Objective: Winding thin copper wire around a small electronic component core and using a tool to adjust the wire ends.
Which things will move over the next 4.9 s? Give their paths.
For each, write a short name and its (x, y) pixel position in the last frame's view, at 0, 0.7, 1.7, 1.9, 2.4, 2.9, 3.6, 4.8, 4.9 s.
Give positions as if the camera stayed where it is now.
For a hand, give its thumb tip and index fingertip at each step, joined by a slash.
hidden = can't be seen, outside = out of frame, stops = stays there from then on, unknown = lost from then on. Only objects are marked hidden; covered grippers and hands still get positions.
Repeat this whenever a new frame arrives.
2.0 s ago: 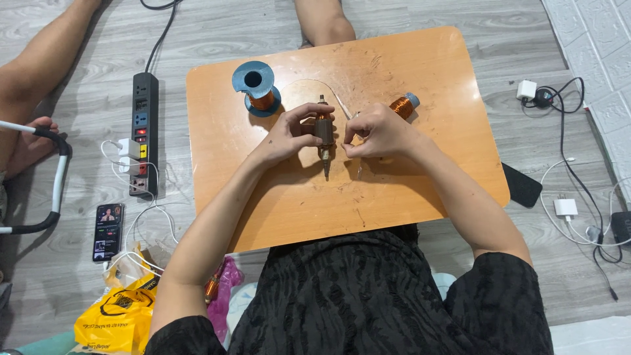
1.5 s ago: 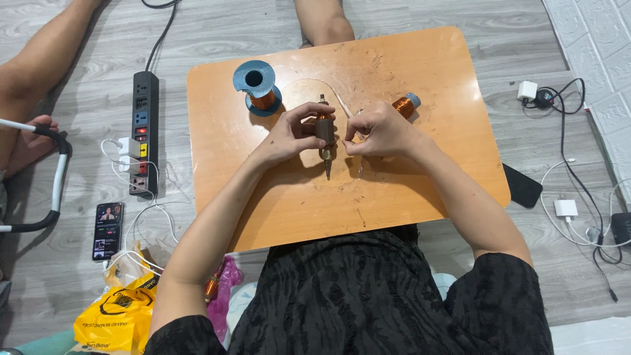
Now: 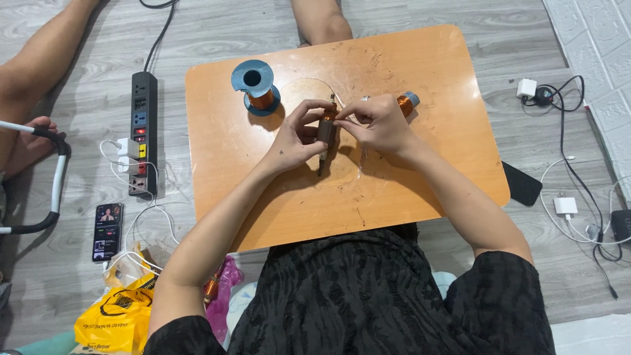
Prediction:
motor armature with copper windings: (326, 131) (327, 131) (324, 130) (322, 130) (319, 131) (318, 132) (309, 132) stops
left hand: (321, 146)/(332, 104) (322, 147)/(327, 95) (321, 146)/(319, 90) (319, 144)/(319, 89) (315, 142)/(317, 88) (314, 120)/(316, 88) (320, 122)/(318, 88) (325, 126)/(285, 90) (326, 127)/(288, 89)
right hand: (339, 122)/(337, 123) (339, 117)/(340, 114) (343, 118)/(342, 115) (340, 118)/(338, 116) (334, 119)/(331, 118) (333, 122)/(329, 120) (336, 120)/(332, 118) (322, 136)/(319, 113) (320, 135)/(319, 109)

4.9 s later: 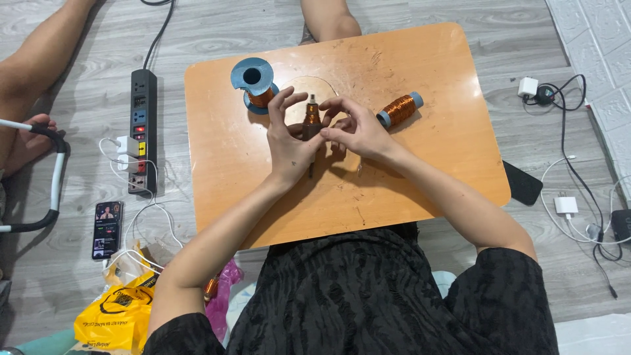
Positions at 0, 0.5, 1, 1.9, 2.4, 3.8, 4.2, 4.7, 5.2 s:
motor armature with copper windings: (312, 130) (324, 132) (328, 129) (320, 120) (322, 122) (323, 124) (318, 127) stops
left hand: (328, 125)/(289, 86) (345, 146)/(315, 87) (328, 143)/(330, 93) (325, 121)/(317, 100) (325, 122)/(319, 102) (323, 116)/(319, 104) (321, 117)/(321, 106) (322, 118)/(320, 107) (316, 122)/(314, 108)
right hand: (322, 133)/(321, 106) (326, 140)/(324, 122) (328, 136)/(326, 114) (331, 127)/(326, 119) (339, 113)/(335, 117) (339, 113)/(331, 117) (333, 118)/(328, 121) (333, 118)/(327, 121) (329, 123)/(330, 127)

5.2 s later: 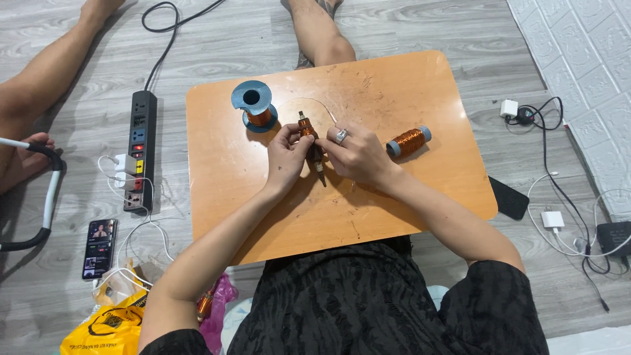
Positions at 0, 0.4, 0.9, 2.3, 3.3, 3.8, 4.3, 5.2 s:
motor armature with copper windings: (312, 147) (310, 148) (312, 146) (306, 139) (308, 139) (307, 139) (309, 137) (316, 133)
left hand: (309, 139)/(307, 126) (307, 140)/(306, 127) (307, 137)/(306, 125) (298, 130)/(297, 117) (298, 131)/(297, 116) (296, 130)/(295, 115) (299, 129)/(301, 111) (322, 152)/(314, 109)

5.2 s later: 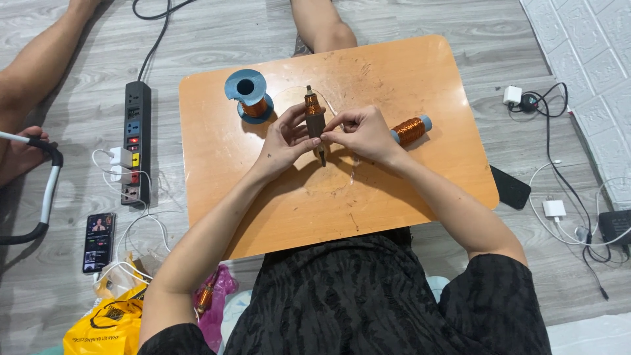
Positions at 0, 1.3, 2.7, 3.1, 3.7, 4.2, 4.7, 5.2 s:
right hand: (324, 140)/(325, 132) (325, 141)/(325, 137) (331, 122)/(327, 124) (337, 118)/(335, 117) (336, 116)/(333, 115) stops

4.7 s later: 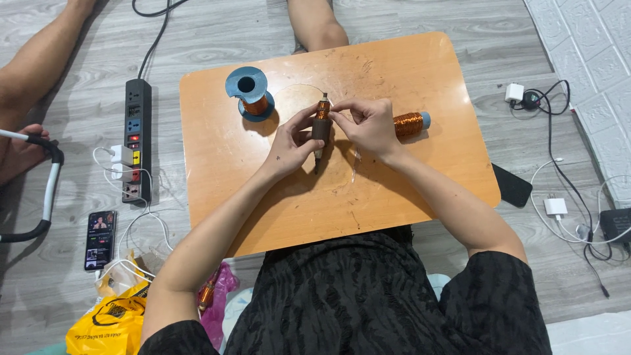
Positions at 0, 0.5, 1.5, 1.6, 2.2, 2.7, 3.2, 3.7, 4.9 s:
left hand: (321, 144)/(318, 103) (317, 143)/(319, 102) (313, 140)/(314, 100) (312, 141)/(314, 100) (312, 122)/(316, 104) (311, 120)/(313, 103) (312, 120)/(312, 102) (324, 128)/(326, 110) (306, 115)/(309, 98)

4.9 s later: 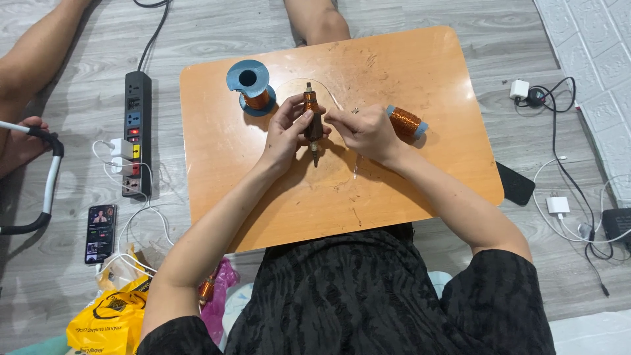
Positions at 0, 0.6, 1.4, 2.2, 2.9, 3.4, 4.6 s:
left hand: (308, 111)/(311, 94) (309, 113)/(309, 96) (305, 112)/(303, 96) (283, 100)/(299, 94) (303, 115)/(302, 94) (306, 117)/(302, 94) (313, 121)/(306, 94)
right hand: (332, 114)/(324, 113) (325, 128)/(318, 128) (322, 140)/(319, 137) (323, 137)/(321, 139) (324, 138)/(321, 140) (330, 112)/(330, 108) (328, 121)/(320, 118)

